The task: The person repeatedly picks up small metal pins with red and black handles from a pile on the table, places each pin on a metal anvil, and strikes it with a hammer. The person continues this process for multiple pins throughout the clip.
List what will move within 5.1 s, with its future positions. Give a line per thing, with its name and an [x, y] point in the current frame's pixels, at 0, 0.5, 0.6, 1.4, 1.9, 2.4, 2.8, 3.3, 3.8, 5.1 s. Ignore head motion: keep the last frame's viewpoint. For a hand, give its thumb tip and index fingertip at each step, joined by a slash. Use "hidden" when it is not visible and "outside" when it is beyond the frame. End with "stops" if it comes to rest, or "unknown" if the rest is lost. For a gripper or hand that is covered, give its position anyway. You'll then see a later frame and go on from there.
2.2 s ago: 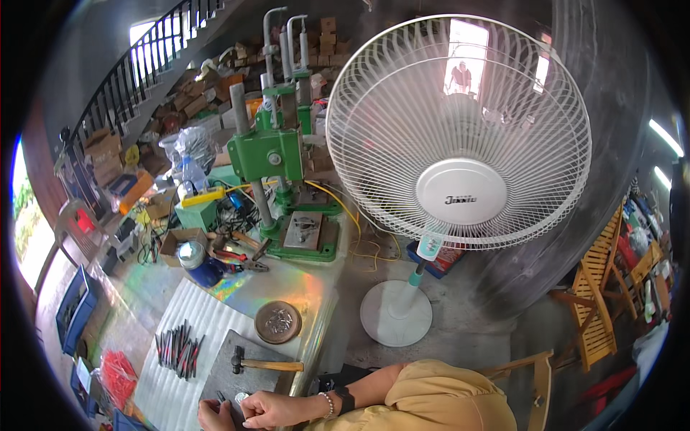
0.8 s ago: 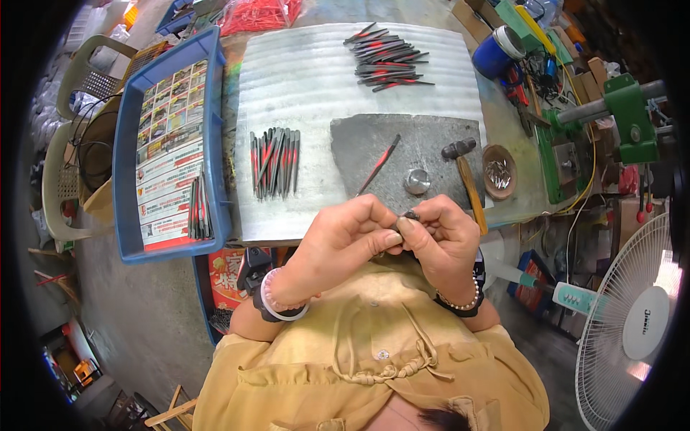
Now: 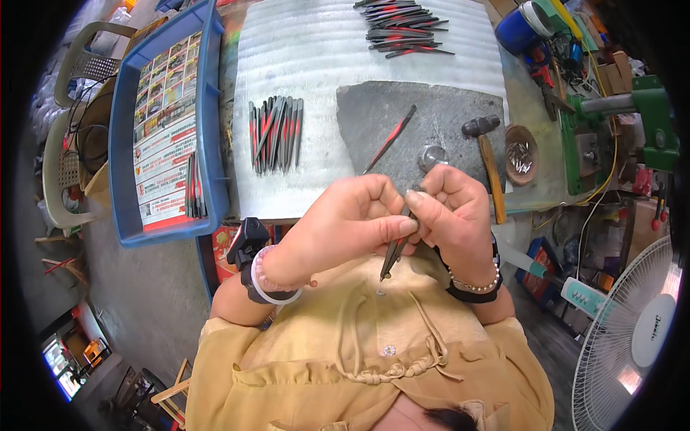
red and black metal tweezers: [392, 248] [394, 249] [396, 249] [404, 244] [405, 253] [409, 253] [408, 250] [355, 172] hidden hidden
red and black metal tweezers: [402, 242] [404, 244] [406, 243] [413, 236] [413, 249] [419, 240] [419, 235] [410, 233] [430, 239] [425, 227]
red and black metal tweezers: [391, 138] [391, 138] [391, 138] [391, 138] [391, 138] [391, 138] [391, 138] [391, 138] [391, 138] [409, 245]
left hand: [411, 220]/[399, 220] [414, 219]/[397, 222] [416, 221]/[401, 222] [409, 207]/[403, 219] [422, 232]/[411, 226] [416, 214]/[412, 224] [410, 205]/[418, 220] [357, 174]/[350, 176] [369, 144]/[353, 127] [420, 231]/[412, 227]
right hand: [414, 194]/[425, 206] [411, 191]/[419, 201] [412, 193]/[420, 203] [412, 180]/[420, 194] [424, 197]/[428, 208] [422, 190]/[428, 204] [424, 182]/[427, 200] [432, 184]/[431, 199] [450, 201]/[452, 211] [430, 214]/[435, 218]

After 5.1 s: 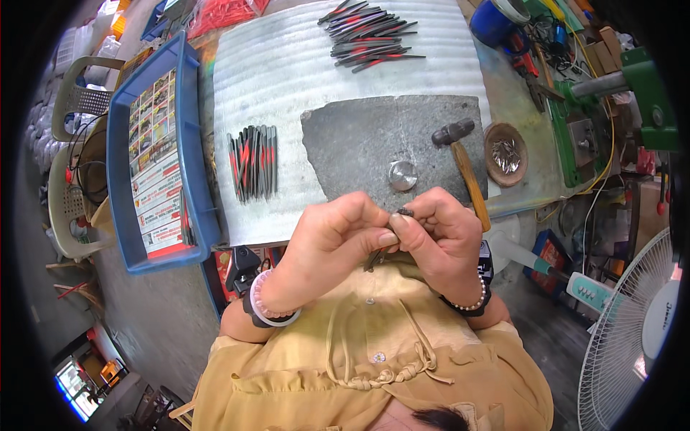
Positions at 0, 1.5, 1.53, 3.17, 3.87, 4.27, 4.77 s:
ball-peen hammer with wooden handle: [466, 170] [466, 170] [466, 170] [466, 170] [462, 165] [459, 166] [485, 169]
red and black metal tweezers: [392, 232] [394, 236] [395, 235] hidden [531, 141] stops
left hand: [388, 236]/[380, 233] [391, 217]/[392, 219] [383, 217]/[384, 218] outside [369, 68]/[371, 61] [363, 55]/[362, 55] [309, 180]/[314, 173]
right hand: [395, 218]/[402, 221] [407, 184]/[411, 199] [420, 183]/[422, 197] [539, 140]/[537, 138] [463, 200]/[470, 188] [460, 190]/[471, 167] [487, 179]/[493, 162]

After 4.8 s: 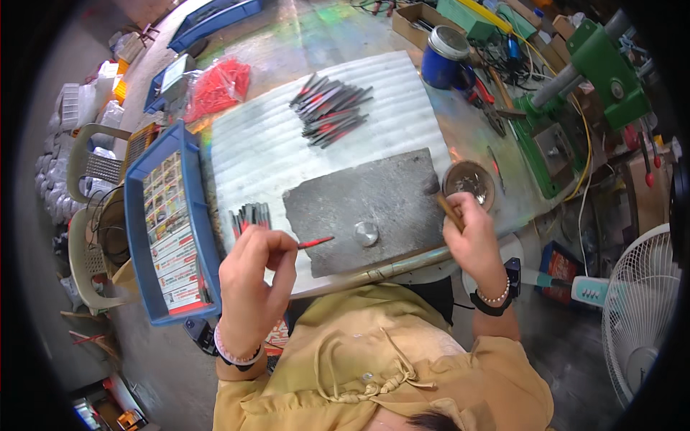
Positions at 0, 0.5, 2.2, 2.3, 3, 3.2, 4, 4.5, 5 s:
ball-peen hammer with wooden handle: [447, 209] [482, 187] [404, 234] [402, 234] [410, 227] [387, 226] [399, 215] stops
red and black metal tweezers: [306, 245] [321, 252] [334, 241] [332, 240] [320, 241] [302, 237] [330, 222] [334, 225] [356, 244]
left hand: [286, 248]/[286, 244] [318, 256]/[323, 246] [341, 249]/[357, 248] [341, 249]/[354, 247] [328, 247]/[339, 246] [310, 240]/[319, 237] [351, 231]/[357, 228] [351, 229]/[357, 229] [353, 241]/[365, 231]
right hand: [450, 218]/[454, 201] [475, 200]/[484, 191] [377, 267]/[381, 257] [372, 265]/[378, 256] [379, 253]/[381, 234] [378, 246]/[378, 214] [393, 229]/[388, 207] stops

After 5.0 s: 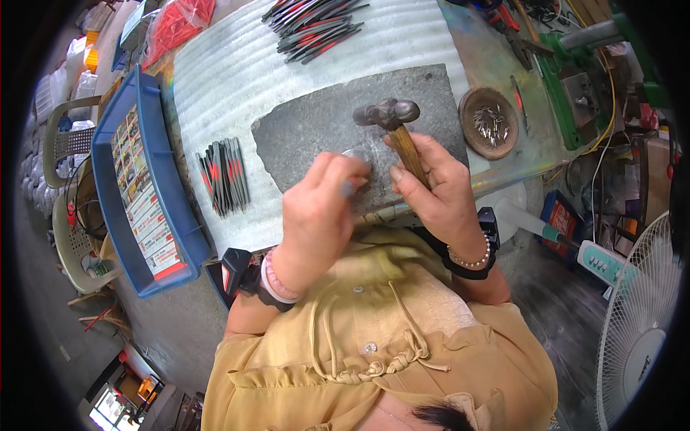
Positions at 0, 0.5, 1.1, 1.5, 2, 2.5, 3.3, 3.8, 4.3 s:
ball-peen hammer with wooden handle: [405, 149] [385, 200] [408, 201] [462, 204] [456, 229] [546, 337] [403, 186] [386, 181] [441, 155]
red and black metal tweezers: [349, 185] [355, 183] [362, 179] [367, 177] [368, 178] [371, 178] [278, 182] [283, 191] [299, 181]
left hand: [345, 181]/[361, 169] [359, 199]/[371, 182] [368, 187]/[367, 177] [372, 183]/[368, 175] [369, 182]/[367, 175] [367, 183]/[365, 179] [295, 185]/[324, 184] [308, 194]/[333, 197] [314, 179]/[333, 191]
right hand: [395, 170]/[390, 140] [363, 212]/[366, 186] [373, 211]/[370, 180] [446, 238]/[450, 173] [453, 257]/[448, 194] [474, 326]/[495, 281] [375, 220]/[375, 201] [365, 219]/[372, 226] [418, 166]/[412, 161]

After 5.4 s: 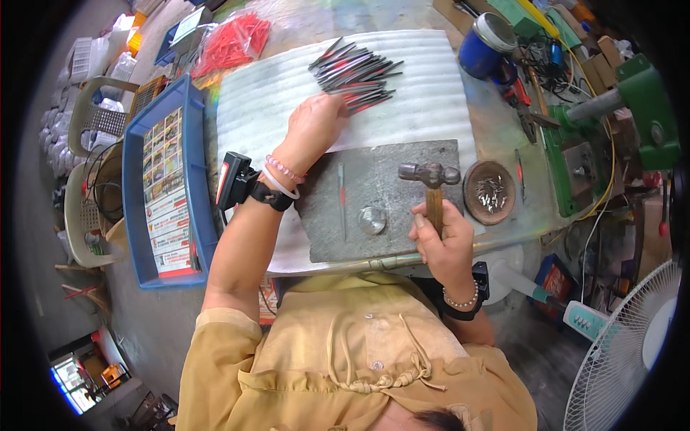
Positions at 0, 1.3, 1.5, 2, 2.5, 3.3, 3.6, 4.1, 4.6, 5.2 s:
ball-peen hammer with wooden handle: [433, 205] [429, 218] [404, 237] [518, 196] [498, 173] [527, 189] [529, 201] [435, 224] [397, 238] [373, 247]
red and black metal tweezers: hidden [363, 265] [337, 271] [295, 227] [304, 222] [288, 220] [285, 227] [311, 228] [322, 233] [320, 237]
left hand: [343, 118]/[341, 110] [324, 282]/[327, 272] [329, 284]/[335, 269] [300, 232]/[300, 222] [319, 226]/[321, 220] [314, 225]/[314, 220] [312, 234]/[315, 227] [331, 243]/[338, 233] [325, 238]/[341, 234] [330, 241]/[344, 237]
right hand: [417, 220]/[416, 212] [404, 240]/[407, 238] [379, 260]/[381, 256] [505, 201]/[506, 198] [492, 184]/[501, 185] [510, 192]/[510, 193] [507, 202]/[514, 198] [402, 243]/[410, 237] [360, 254]/[366, 246] [348, 261]/[364, 247]

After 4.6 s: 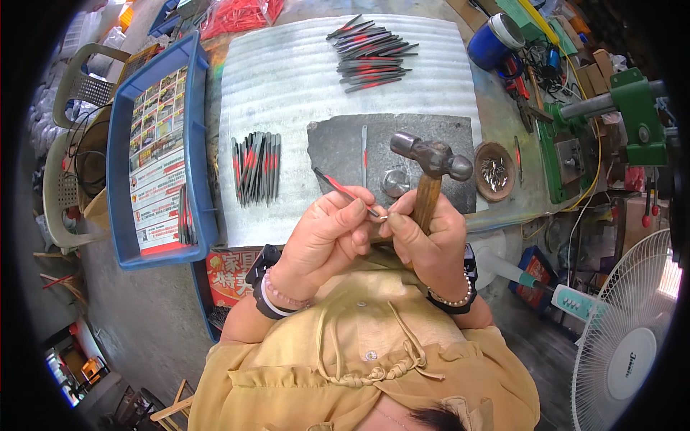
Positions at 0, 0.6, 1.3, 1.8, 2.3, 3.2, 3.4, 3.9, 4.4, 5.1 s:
ball-peen hammer with wooden handle: [427, 198] [401, 209] [435, 182] [428, 186] [426, 187] [462, 190] [491, 196] [446, 184] [450, 201] [442, 195]
red and black metal tweezers: [347, 193] [343, 198] [349, 159] [361, 168] [359, 171] [404, 204] [401, 199] [399, 199] [396, 200] hidden
left hand: [351, 197]/[366, 194] [355, 201]/[368, 199] [375, 175]/[376, 175] [382, 182]/[386, 181] [380, 181]/[384, 182] [389, 202]/[401, 194] [388, 197]/[403, 191] [389, 198]/[403, 191] [384, 200]/[400, 193] [396, 203]/[403, 194]
right hand: [390, 214]/[394, 207] [375, 223]/[391, 209] [418, 195]/[417, 184] [418, 198]/[414, 187] [416, 199]/[414, 187] [422, 212]/[433, 184] [453, 208]/[456, 190] [429, 195]/[427, 185] [423, 212]/[424, 194] [413, 203]/[432, 200]

